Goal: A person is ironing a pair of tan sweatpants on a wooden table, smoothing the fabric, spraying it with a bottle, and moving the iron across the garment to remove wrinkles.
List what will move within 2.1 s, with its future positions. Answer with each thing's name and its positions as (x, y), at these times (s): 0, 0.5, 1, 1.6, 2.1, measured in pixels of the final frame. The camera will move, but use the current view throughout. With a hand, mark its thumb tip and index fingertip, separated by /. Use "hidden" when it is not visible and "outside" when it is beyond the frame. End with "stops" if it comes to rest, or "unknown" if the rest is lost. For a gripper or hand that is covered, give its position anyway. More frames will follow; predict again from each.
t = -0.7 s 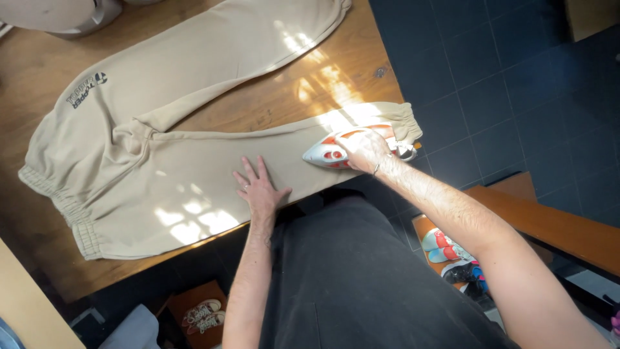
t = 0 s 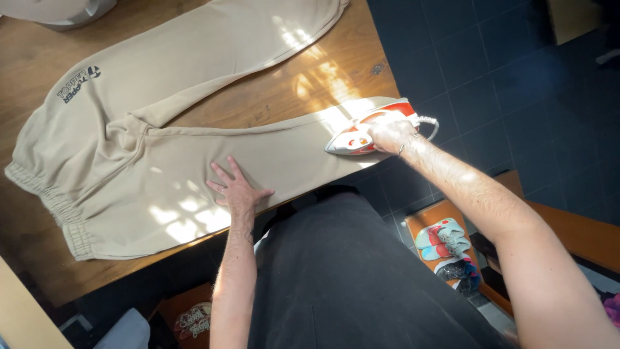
white and red steam iron: (373, 130) (386, 122) (338, 147) (371, 131) (383, 131)
left hand: (275, 192)/(230, 158) (255, 199)/(210, 168) (277, 193)/(245, 162) (275, 195)/(237, 164) (276, 195)/(237, 165)
right hand: (372, 151)/(369, 137) (382, 139)/(386, 124) (336, 163)/(332, 141) (374, 142)/(363, 121) (381, 144)/(373, 134)

